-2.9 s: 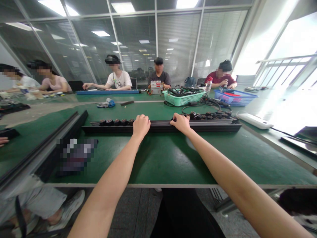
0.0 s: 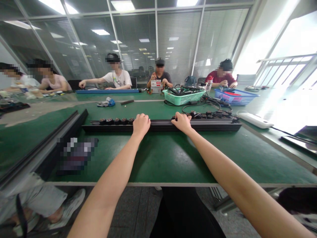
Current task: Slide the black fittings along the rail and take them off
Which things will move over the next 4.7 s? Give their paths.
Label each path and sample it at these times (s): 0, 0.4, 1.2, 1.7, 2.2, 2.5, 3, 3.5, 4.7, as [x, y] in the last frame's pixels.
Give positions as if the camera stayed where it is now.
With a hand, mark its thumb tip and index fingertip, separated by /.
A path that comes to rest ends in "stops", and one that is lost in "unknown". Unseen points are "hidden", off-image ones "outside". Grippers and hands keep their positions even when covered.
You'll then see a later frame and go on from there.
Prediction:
right hand: [174, 120]/[175, 120] [175, 120]/[175, 120] [175, 120]/[177, 120] [176, 120]/[178, 120] [177, 120]/[178, 120] [177, 120]/[178, 120] [178, 120]/[178, 119] [179, 120]/[180, 119] [180, 119]/[183, 119]

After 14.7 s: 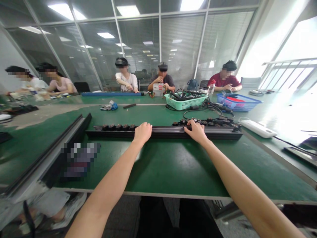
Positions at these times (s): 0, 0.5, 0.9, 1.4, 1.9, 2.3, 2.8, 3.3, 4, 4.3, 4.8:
right hand: [185, 128]/[187, 126] [187, 128]/[188, 126] [186, 128]/[188, 127] [186, 128]/[189, 127] [187, 128]/[190, 126] [188, 127]/[191, 126] [188, 127]/[191, 126] [189, 127]/[191, 126] [189, 128]/[192, 127] [190, 128]/[193, 127] [190, 128]/[198, 127]

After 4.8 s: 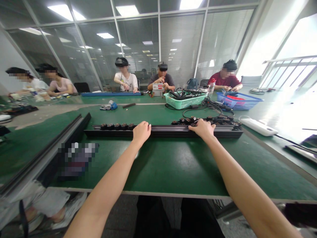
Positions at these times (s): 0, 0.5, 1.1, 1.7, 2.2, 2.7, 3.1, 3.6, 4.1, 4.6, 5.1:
black socket fitting: [194, 124] [195, 124] [196, 125] [196, 124] [197, 124] [198, 124] [200, 124] [200, 124] stops
right hand: [190, 126]/[197, 126] [190, 127]/[196, 129] [191, 126]/[196, 129] [192, 126]/[197, 129] [193, 127]/[198, 128] [194, 127]/[199, 128] [195, 126]/[201, 128] [196, 127]/[203, 126] stops

